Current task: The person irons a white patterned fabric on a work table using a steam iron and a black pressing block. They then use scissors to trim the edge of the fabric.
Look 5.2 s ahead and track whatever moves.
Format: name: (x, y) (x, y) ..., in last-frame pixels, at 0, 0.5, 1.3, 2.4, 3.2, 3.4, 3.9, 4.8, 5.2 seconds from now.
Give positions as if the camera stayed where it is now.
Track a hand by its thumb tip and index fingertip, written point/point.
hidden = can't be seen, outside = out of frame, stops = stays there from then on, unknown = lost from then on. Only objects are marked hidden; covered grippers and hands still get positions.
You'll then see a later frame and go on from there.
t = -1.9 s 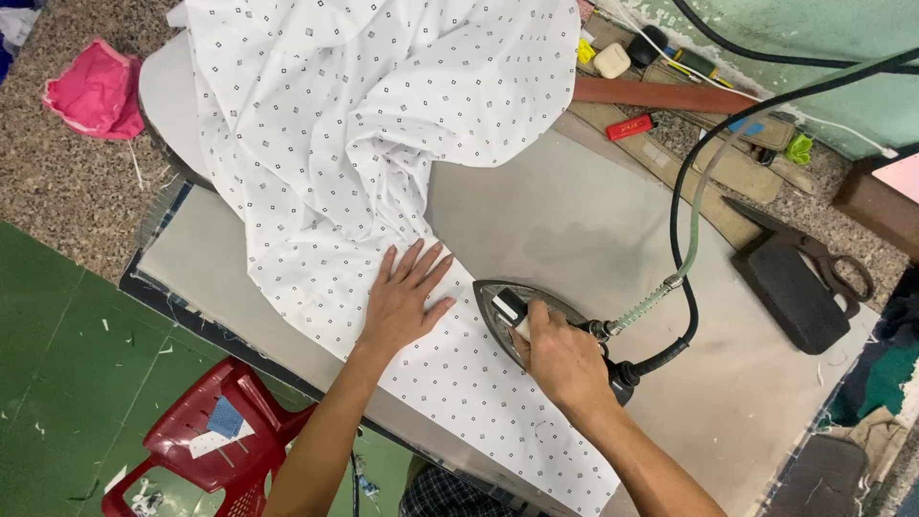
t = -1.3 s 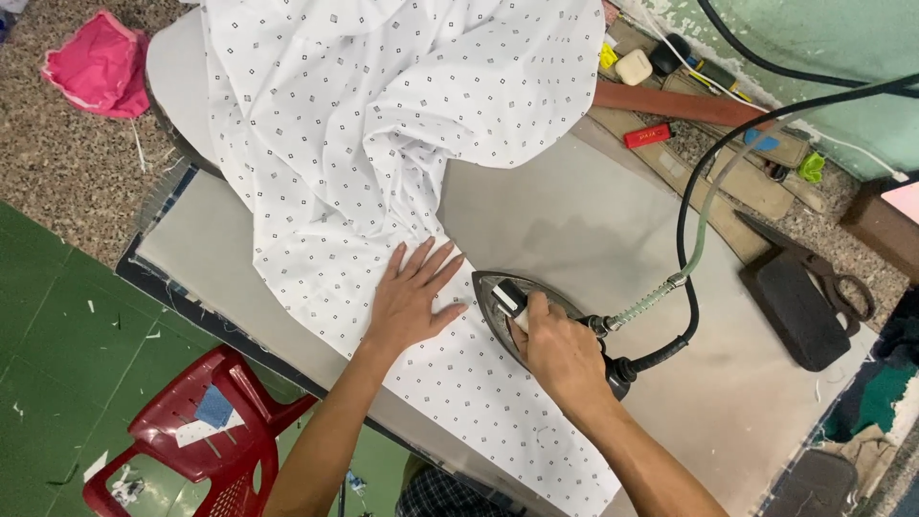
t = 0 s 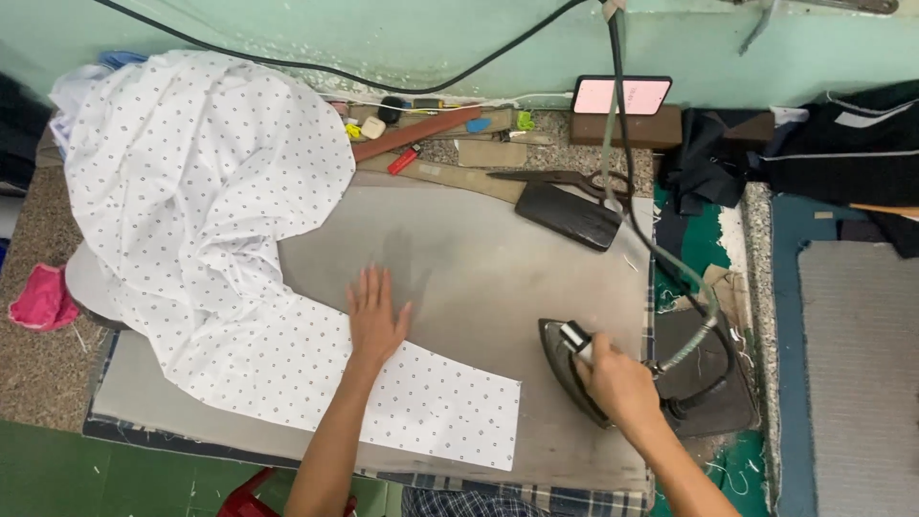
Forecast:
steam iron: (596, 373) (621, 362) (589, 344) (425, 352) (396, 340) (394, 340) (400, 342) (400, 338) (411, 340)
black pressing block: (569, 214) (569, 214) (504, 385) (522, 424) stops
left hand: (408, 303)/(385, 270) (571, 261)/(573, 225) (513, 419)/(490, 377) (362, 357)/(352, 325) (311, 338)/(301, 310) (269, 342)/(255, 325) (270, 344)/(265, 333) (328, 335)/(315, 303) (334, 342)/(318, 316)
right hand: (578, 361)/(598, 360) (607, 349)/(627, 343) (598, 366)/(617, 326) (398, 361)/(415, 338) (369, 350)/(380, 315) (405, 380)/(394, 344) (414, 385)/(400, 336) (425, 387)/(412, 344) (382, 353)/(397, 323)

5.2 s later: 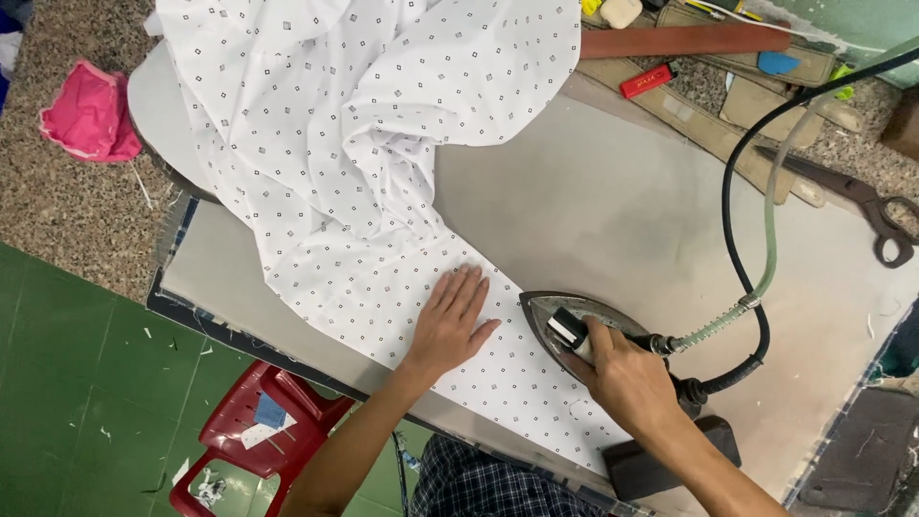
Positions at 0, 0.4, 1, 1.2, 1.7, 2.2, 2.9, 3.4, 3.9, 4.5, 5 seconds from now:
steam iron: (606, 352) (607, 349) (594, 335) (587, 328) (586, 327) (577, 319) (578, 317) (629, 376) (629, 378) (651, 409) (619, 376)
left hand: (502, 318)/(487, 278) (505, 320)/(501, 278) (506, 316)/(504, 274) (475, 289)/(471, 251) (479, 290)/(474, 249) (482, 289)/(476, 247) (494, 296)/(488, 254) (496, 305)/(490, 265) outside outside (557, 419)/(534, 432)
right hand: (565, 356)/(589, 322) (580, 358)/(595, 327) (564, 344)/(580, 314) (554, 335)/(572, 306) (557, 335)/(572, 305) (549, 321)/(566, 298) (544, 313)/(562, 304) (593, 358)/(608, 347) (587, 354)/(618, 339) (608, 388)/(629, 355) (633, 423)/(654, 396)

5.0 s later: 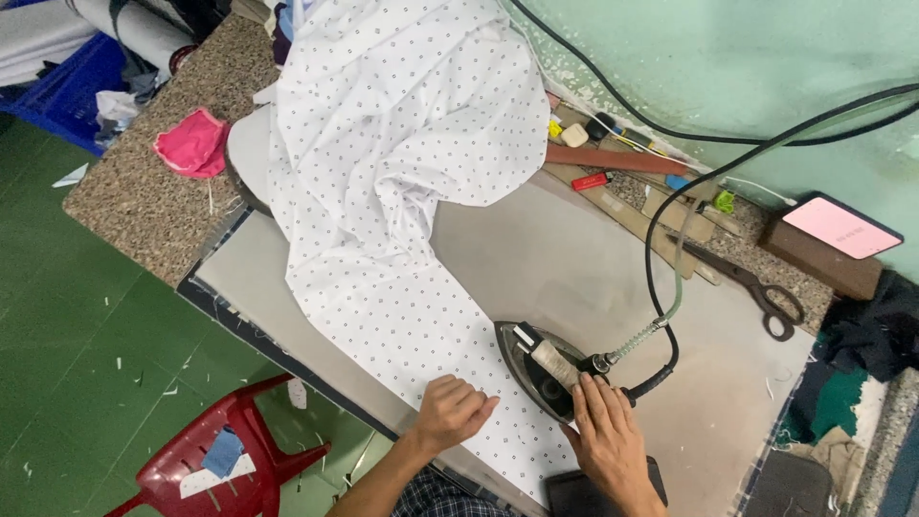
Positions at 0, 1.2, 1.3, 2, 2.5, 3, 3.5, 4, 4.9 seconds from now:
steam iron: (550, 371) (556, 371) (553, 371) (558, 370) (561, 381) (536, 351) stops
left hand: (497, 398)/(478, 414) (440, 439)/(429, 439) (424, 416)/(415, 412) (464, 319)/(457, 288) (467, 323)/(465, 286) (432, 295)/(435, 265) (455, 307)/(449, 277) stops
right hand: (561, 421)/(575, 386) (547, 380)/(557, 339) (536, 368)/(550, 328) (570, 416)/(573, 371) (527, 369)/(546, 349) (499, 337)/(517, 316) (470, 261)/(481, 258) (430, 250)/(438, 256) (465, 275)/(471, 263)

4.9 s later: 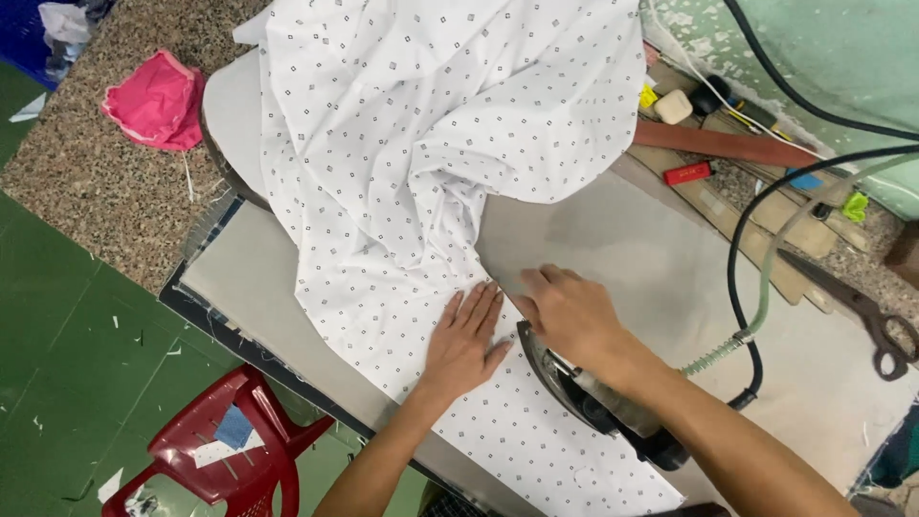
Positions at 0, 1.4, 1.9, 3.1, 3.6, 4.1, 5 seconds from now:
steam iron: (595, 395) (615, 401) (590, 366) (598, 372) (610, 391) (590, 363) (587, 360)
left hand: (512, 342)/(502, 294) (525, 358)/(525, 318) (500, 328)/(500, 291) (511, 344)/(511, 297) (510, 344)/(509, 300) (501, 334)/(501, 290) (498, 334)/(498, 290)
right hand: (526, 305)/(532, 286) (585, 398)/(608, 366) (554, 358)/(586, 340) (565, 368)/(590, 346) (576, 387)/(601, 361) (555, 356)/(581, 338) (548, 353)/(577, 338)

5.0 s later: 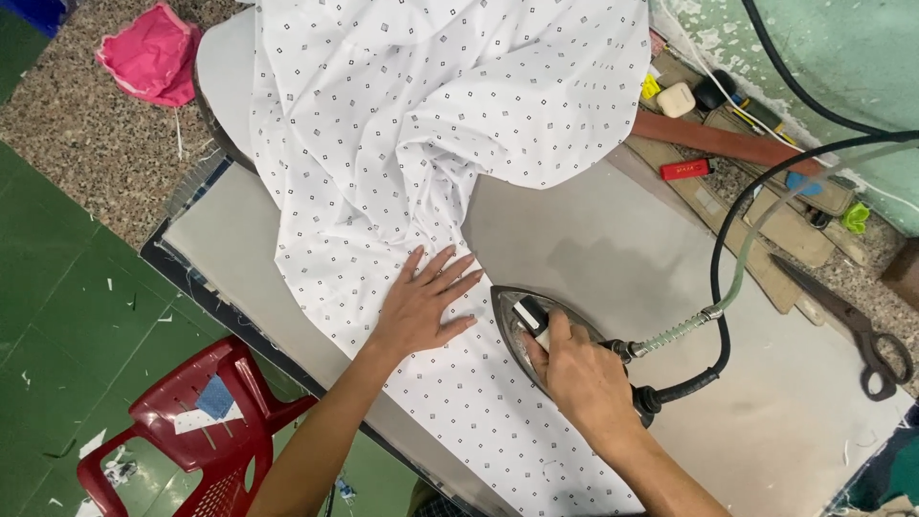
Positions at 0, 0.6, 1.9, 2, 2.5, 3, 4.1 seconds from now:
steam iron: (567, 352) (541, 323) (542, 337) stops
left hand: (477, 318)/(481, 272) (474, 320)/(470, 265) (381, 356)/(331, 348) (377, 357)/(330, 350) (375, 359)/(330, 351) (374, 360)/(330, 353) (369, 365)/(324, 356)
right hand: (525, 340)/(558, 328) (507, 305)/(536, 304) (506, 311)/(538, 276) (499, 299)/(539, 281) (500, 300)/(539, 297) (499, 297)/(536, 297) (569, 371)/(565, 339)

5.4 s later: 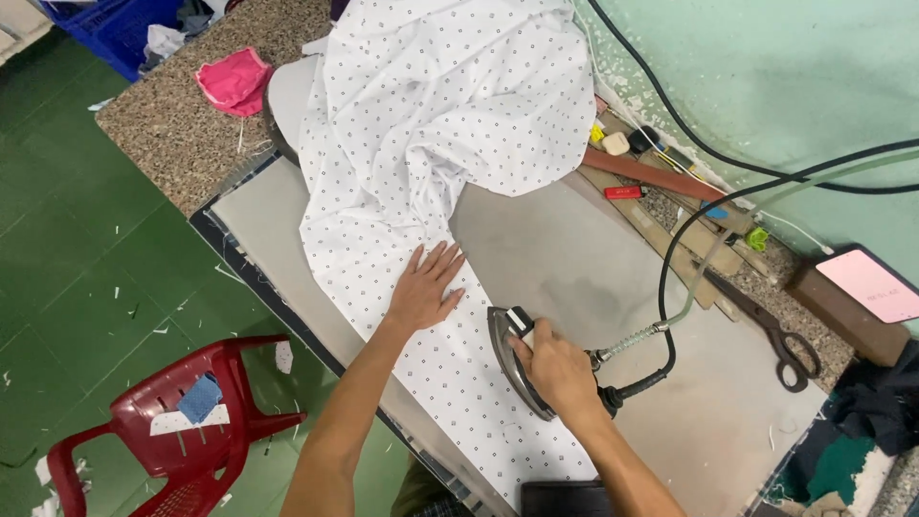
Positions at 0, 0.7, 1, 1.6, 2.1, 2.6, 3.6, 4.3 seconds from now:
steam iron: (541, 365) (551, 378) (545, 369) (543, 369) (548, 372) (584, 435) (603, 464) (595, 453)
black pressing block: (567, 500) (567, 500) (567, 500) (585, 516) (441, 404) (477, 333) (461, 301) (461, 301)
left hand: (466, 292)/(466, 258) (414, 372)/(401, 331) (444, 359)/(449, 343) outside/(598, 515) (413, 437)/(444, 403) (467, 357)/(487, 324) (501, 377)/(490, 332) (465, 489)/(473, 480)
right hand: (513, 340)/(537, 340) (513, 342)/(535, 343) (510, 347)/(537, 340) (526, 341)/(540, 344) (519, 346)/(534, 333) (552, 403)/(570, 404) (561, 430)/(581, 426) (571, 426)/(582, 396)

